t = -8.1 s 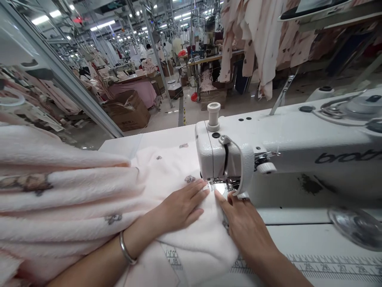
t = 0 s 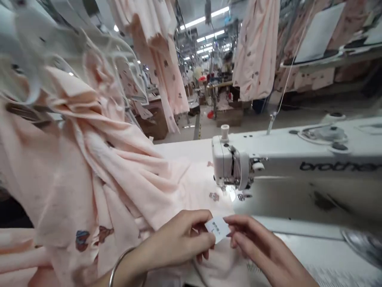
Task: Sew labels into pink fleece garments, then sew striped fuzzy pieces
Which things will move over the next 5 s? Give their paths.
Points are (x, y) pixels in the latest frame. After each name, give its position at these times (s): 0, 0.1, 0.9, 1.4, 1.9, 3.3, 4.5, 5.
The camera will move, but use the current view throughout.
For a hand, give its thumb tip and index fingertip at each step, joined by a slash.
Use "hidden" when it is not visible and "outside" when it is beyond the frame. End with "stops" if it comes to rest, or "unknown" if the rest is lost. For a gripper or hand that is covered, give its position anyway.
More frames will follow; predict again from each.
pink fleece garment: (116, 187) (116, 187) (116, 187) (153, 190) (163, 184) (161, 182) (159, 180) (159, 179)
small white label: (218, 229) (215, 237) (217, 236) (226, 211) (230, 213) (230, 212) (228, 205) (226, 199)
left hand: (215, 238)/(206, 241) (213, 247)/(202, 248) (215, 231)/(211, 235) (225, 204)/(222, 207) (227, 208)/(224, 212) (223, 239)/(231, 217) (220, 233)/(228, 213) (217, 224)/(226, 206)

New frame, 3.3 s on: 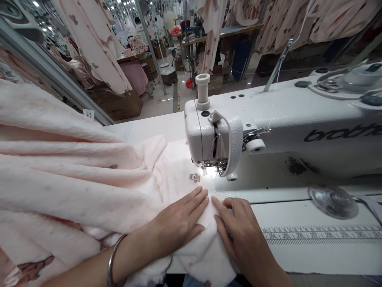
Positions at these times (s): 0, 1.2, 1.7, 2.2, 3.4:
pink fleece garment: (104, 187) (103, 183) (102, 182) (103, 180) (96, 174)
small white label: (209, 195) (207, 187) (205, 181) (204, 176) (202, 175)
left hand: (203, 226)/(210, 201) (199, 219)/(207, 195) (197, 210)/(205, 189) (197, 210)/(204, 190) (195, 199)/(201, 182)
right hand: (220, 217)/(213, 198) (221, 206)/(211, 190) (220, 194)/(210, 182) unknown

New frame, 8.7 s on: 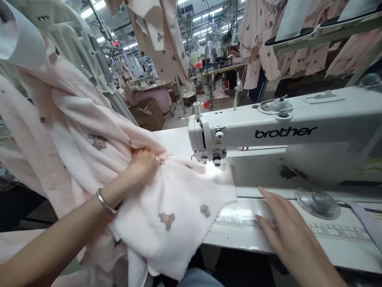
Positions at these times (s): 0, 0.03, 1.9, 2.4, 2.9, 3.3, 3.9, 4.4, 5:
pink fleece garment: (125, 175) (124, 174) (120, 168) (105, 161) (105, 161) (105, 161) (120, 161) (130, 165) (138, 169)
small white label: hidden hidden hidden hidden (197, 186) (192, 188) (184, 179) (205, 175) (205, 182)
left hand: (167, 159)/(161, 166) (170, 165)/(166, 171) (194, 171)/(197, 162) (113, 92)/(112, 87) (196, 193)/(195, 203) (190, 185)/(186, 190) (185, 174)/(183, 179) (202, 174)/(198, 177) (202, 180)/(200, 184)
right hand: (267, 216)/(264, 192) (257, 217)/(253, 195) unknown

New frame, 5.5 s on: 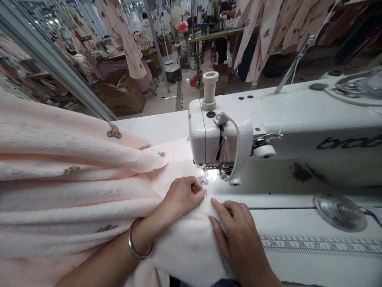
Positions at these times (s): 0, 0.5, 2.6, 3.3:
pink fleece garment: (104, 191) (103, 191) (103, 183) (101, 184)
small white label: (208, 193) (209, 194) (206, 179) (204, 178)
left hand: (203, 192)/(200, 196) (202, 192)/(201, 195) (196, 210)/(204, 189) (195, 204)/(202, 185)

